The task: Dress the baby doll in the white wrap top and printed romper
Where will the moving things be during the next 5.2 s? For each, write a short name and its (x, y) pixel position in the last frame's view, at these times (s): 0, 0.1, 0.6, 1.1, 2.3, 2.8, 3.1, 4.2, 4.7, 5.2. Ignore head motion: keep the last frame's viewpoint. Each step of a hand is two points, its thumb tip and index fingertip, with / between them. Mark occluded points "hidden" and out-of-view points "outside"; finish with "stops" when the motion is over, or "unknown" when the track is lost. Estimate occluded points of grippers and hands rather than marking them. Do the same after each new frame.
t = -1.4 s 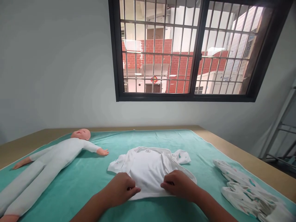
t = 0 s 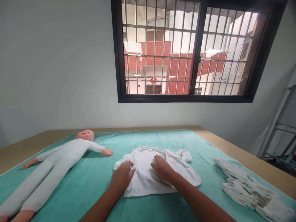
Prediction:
left hand: (133, 168)/(133, 167) (133, 169)/(133, 168) (133, 168)/(133, 168) (121, 161)/(117, 164) (137, 168)/(140, 162) (144, 185)/(147, 175) (123, 168)/(129, 162) (155, 185)/(158, 176) (175, 174)/(179, 164) (168, 166)/(170, 164)
right hand: (153, 165)/(154, 158) (152, 161)/(155, 155) (154, 152)/(156, 151) (148, 157)/(148, 156) (140, 167)/(137, 160) (156, 195)/(152, 175) (157, 195)/(160, 190) (182, 163)/(186, 166) (179, 157)/(180, 161) (174, 173)/(171, 167)

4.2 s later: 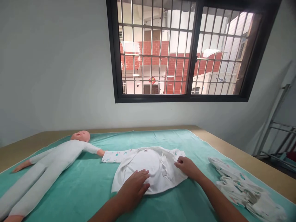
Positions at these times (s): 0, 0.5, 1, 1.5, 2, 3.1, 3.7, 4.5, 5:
white wrap top: (148, 169) (145, 170) (143, 171) (143, 171) (141, 173) (145, 172) (149, 172) (149, 173) (146, 170)
left hand: (149, 185)/(152, 176) (169, 173)/(173, 164) (162, 166)/(165, 163) (161, 159)/(158, 152) (154, 164)/(158, 157) (180, 190)/(177, 184) (149, 153)/(152, 153) (154, 166)/(154, 158) (164, 210)/(170, 192)
right hand: (176, 163)/(180, 166) (173, 157)/(174, 160) (168, 172)/(165, 167) (170, 173)/(169, 168) (161, 162)/(163, 159) (166, 157)/(163, 154) (169, 156)/(166, 155) (162, 165)/(162, 155) (160, 168)/(158, 156)

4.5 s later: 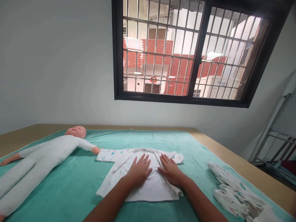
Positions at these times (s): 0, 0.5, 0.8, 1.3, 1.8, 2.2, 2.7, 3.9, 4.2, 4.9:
left hand: (151, 169)/(152, 160) (160, 219)/(167, 198) (143, 206)/(149, 204) (121, 200)/(133, 197) (127, 202)/(135, 199) (125, 173)/(129, 173) (100, 160)/(102, 156) (100, 159)/(100, 156) (100, 163)/(100, 159) (111, 165)/(115, 158)
right hand: (160, 168)/(160, 157) (158, 172)/(157, 159) (168, 206)/(163, 192) (178, 195)/(166, 201) (185, 191)/(177, 198) (185, 190)/(178, 197) (185, 171)/(184, 162) (187, 164)/(184, 163) (187, 164)/(186, 163) (172, 162)/(172, 155)

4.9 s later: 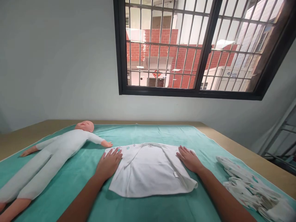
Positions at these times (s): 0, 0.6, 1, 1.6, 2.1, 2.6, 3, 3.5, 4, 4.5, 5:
white wrap top: (151, 169) (151, 167) (148, 162) (148, 162) (148, 162) (148, 162) (148, 162) (131, 170) (136, 170) (137, 171) (137, 173)
baby doll: (64, 146) (64, 146) (64, 146) (72, 143) (153, 158) (160, 160) (158, 158) (160, 158) (163, 156) (165, 160) (164, 159)
left hand: (119, 157)/(122, 151) (116, 157)/(116, 151) (73, 152)/(73, 146) (59, 139)/(65, 139) (148, 160)/(143, 152) (159, 161)/(154, 156) (131, 145)/(131, 147) (122, 145)/(124, 145) (131, 153)/(133, 148) (126, 147)/(125, 147) (130, 146)/(129, 148)
right hand: (178, 155)/(178, 148) (184, 155)/(184, 149) (155, 144)/(155, 139) unknown

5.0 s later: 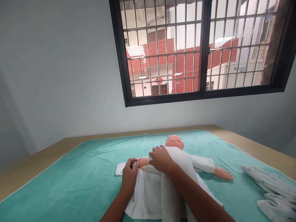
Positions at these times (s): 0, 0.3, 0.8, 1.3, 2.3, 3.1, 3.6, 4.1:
white wrap top: (150, 190) (153, 191) (151, 189) (187, 190) (188, 191) (189, 194) (191, 194) (184, 188)
baby doll: (178, 173) (178, 174) (175, 173) (159, 175) (164, 175) (163, 174) (163, 178) (158, 170)
left hand: (140, 160)/(139, 161) (150, 167)/(150, 164) (148, 166)/(145, 160) (146, 164)/(143, 154) (137, 168)/(136, 161) (151, 168)/(152, 157) (183, 171)/(184, 159) (182, 160)/(183, 156)
right hand: (150, 161)/(152, 159) (152, 159)/(151, 157) (184, 150)/(183, 155) (166, 156)/(166, 147) (178, 170)/(171, 158) (171, 166)/(172, 157) (192, 166)/(190, 158) (190, 164)/(192, 159)

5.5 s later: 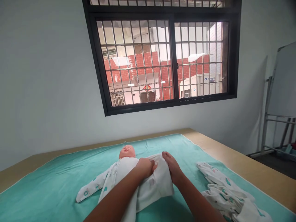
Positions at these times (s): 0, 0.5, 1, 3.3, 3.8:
white wrap top: (150, 185) (141, 178) hidden (116, 196) (116, 196)
baby doll: (125, 180) hidden hidden (99, 200) (99, 200)
printed romper: (224, 194) (224, 194) (224, 194) (183, 198) outside
right hand: (163, 153)/(162, 158) (139, 191)/(135, 168) (137, 185)/(135, 184) (180, 179)/(179, 185) (169, 147)/(169, 142)

